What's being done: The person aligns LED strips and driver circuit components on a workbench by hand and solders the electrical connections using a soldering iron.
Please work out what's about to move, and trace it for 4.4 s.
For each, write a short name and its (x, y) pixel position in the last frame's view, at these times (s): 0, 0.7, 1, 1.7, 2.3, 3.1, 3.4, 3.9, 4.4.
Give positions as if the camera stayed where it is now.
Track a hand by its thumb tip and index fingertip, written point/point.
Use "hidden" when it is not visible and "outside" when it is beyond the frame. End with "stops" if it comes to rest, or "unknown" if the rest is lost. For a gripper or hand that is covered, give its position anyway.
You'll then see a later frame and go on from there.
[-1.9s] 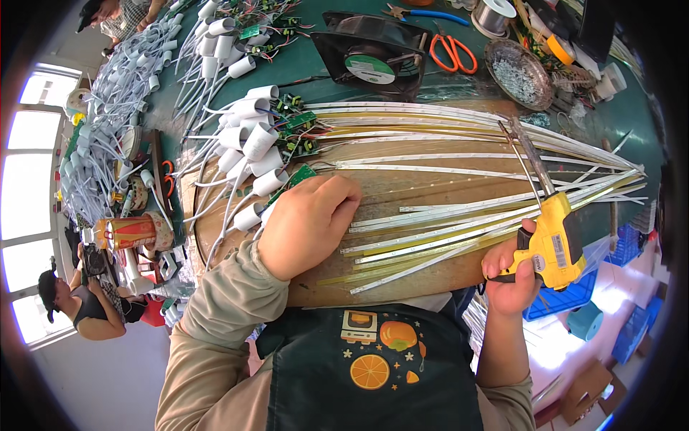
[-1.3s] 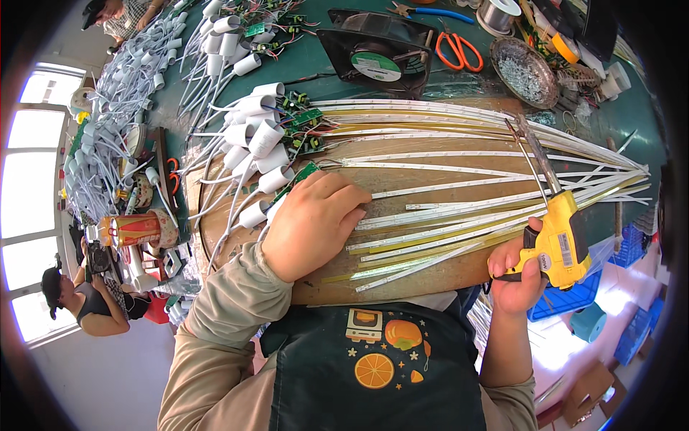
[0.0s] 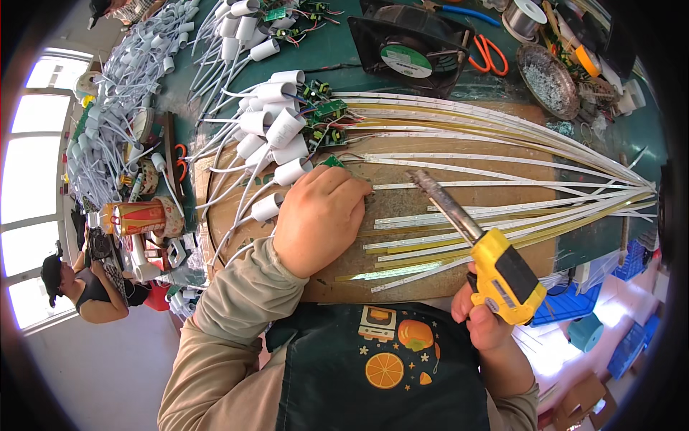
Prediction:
yellow soldering gun: (500, 269) (473, 263) (471, 262) (487, 268) (487, 268) (486, 269) (486, 270) (473, 270) (474, 269)
right hand: (471, 313)/(469, 261) (452, 304)/(451, 273) (451, 302)/(451, 274) (461, 309)/(460, 267) (464, 305)/(464, 266) (464, 303)/(463, 266) (464, 305)/(463, 266) (447, 310)/(450, 275) (449, 307)/(452, 277)

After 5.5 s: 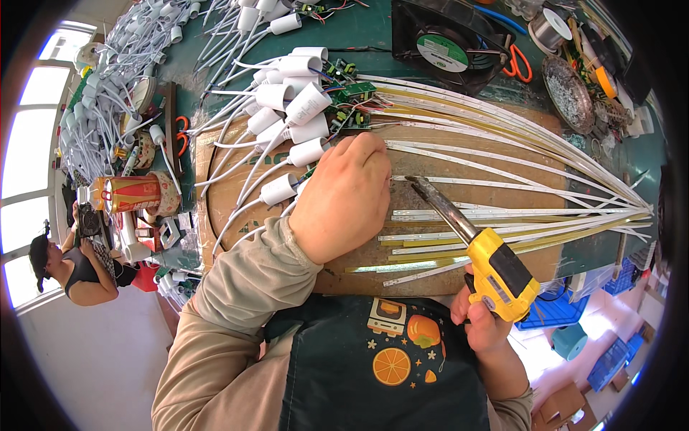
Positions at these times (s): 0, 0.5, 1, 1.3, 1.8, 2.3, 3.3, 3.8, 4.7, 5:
yellow soldering gun: (497, 269) (503, 272) (500, 272) (498, 272) (498, 272) (489, 270) (557, 257) stops
right hand: (471, 309)/(469, 263) (478, 308)/(475, 265) (475, 306)/(473, 265) (472, 306)/(471, 266) (471, 307)/(471, 266) (460, 307)/(462, 273) (536, 287)/(533, 243) (535, 285)/(533, 239) stops

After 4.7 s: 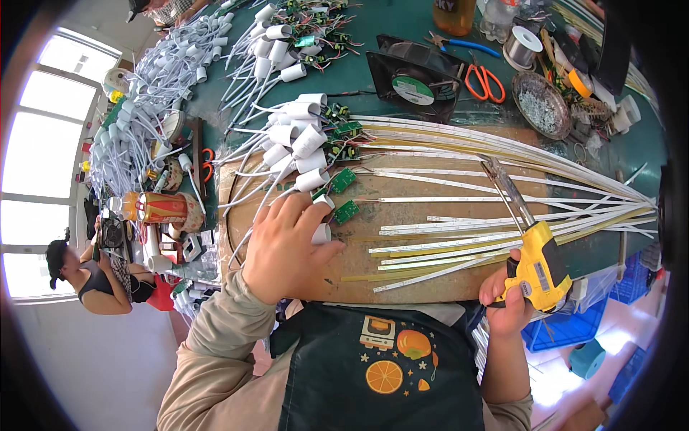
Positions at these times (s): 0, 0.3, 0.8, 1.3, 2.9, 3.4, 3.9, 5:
yellow soldering gun: (538, 262) (540, 262) (543, 268) (541, 266) (543, 265) (536, 273) (479, 315) (474, 308)
white cap with driver board: (321, 233) (318, 236) (304, 105) (302, 112) stops
white cap with driver board: hidden hidden hidden (261, 49) hidden hidden hidden (296, 237)
white LED strip: (476, 199) (476, 199) (478, 148) hidden hidden hidden hidden hidden
left hand: (331, 240)/(324, 210) (317, 248)/(314, 227) (283, 130)/(288, 105) (261, 55)/(262, 40) (358, 245)/(368, 232) (355, 241)/(373, 227) stops
right hand: (515, 289)/(513, 248) (516, 290)/(514, 249) (519, 294)/(517, 251) (516, 291)/(517, 249) (515, 292)/(515, 248) (508, 303)/(509, 257) (444, 339)/(449, 346) (442, 343)/(447, 311)

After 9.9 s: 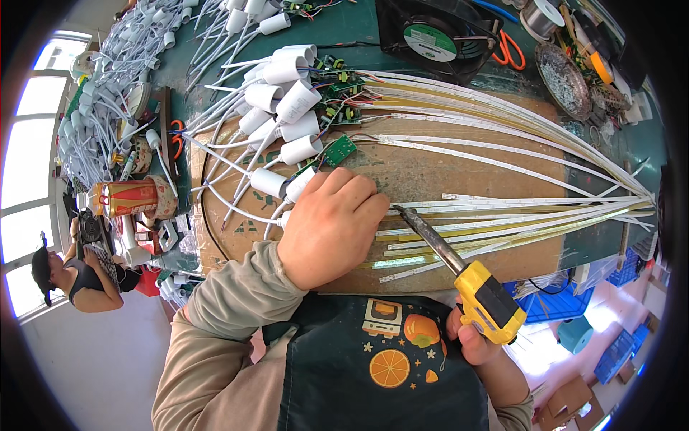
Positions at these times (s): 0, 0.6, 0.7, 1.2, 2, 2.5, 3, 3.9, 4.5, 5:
yellow soldering gun: (486, 298) (506, 297) (521, 289) (575, 248) (572, 254) (573, 256) (579, 263) (578, 259) stops
white cap with driver board: (285, 220) (287, 219) (286, 220) (286, 222) (324, 220) (308, 226) (276, 146) (285, 103) stops
white LED strip: (482, 204) (482, 204) (482, 204) (482, 204) (482, 204) (482, 204) (503, 153) (489, 148) stops
left hand: (371, 216)/(381, 204) (369, 219)/(381, 206) (369, 219)/(382, 206) (369, 218)/(380, 206) (334, 236)/(337, 206) (309, 241)/(306, 212) (274, 157)/(271, 119) (361, 229)/(363, 218) (359, 220)/(359, 216) (415, 198)/(415, 189)
right hand: (449, 336)/(455, 294) (470, 333)/(469, 285) (492, 324)/(489, 272) (556, 272)/(551, 228) (551, 279)/(549, 232) (552, 282)/(548, 234) (557, 287)/(553, 237) (556, 285)/(552, 236) stops

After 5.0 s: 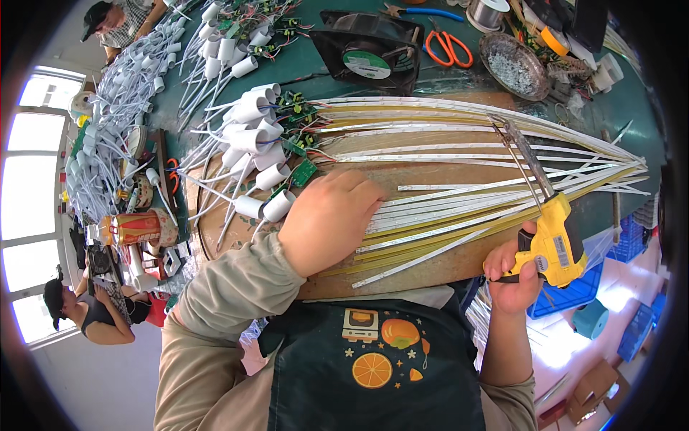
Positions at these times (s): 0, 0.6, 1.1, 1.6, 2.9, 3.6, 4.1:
white LED strip: (452, 194) (466, 175) (470, 174) (472, 174) (471, 176) (472, 185) (462, 186)
white LED strip: (470, 186) (470, 186) (470, 186) (470, 186) (470, 186) (470, 186) (474, 172)
left hand: (376, 205)/(376, 197) (383, 190)/(384, 184) (398, 201)/(397, 197) (393, 207)/(396, 200) (401, 190)/(404, 173) (401, 216)/(399, 185) (404, 182)/(402, 169)

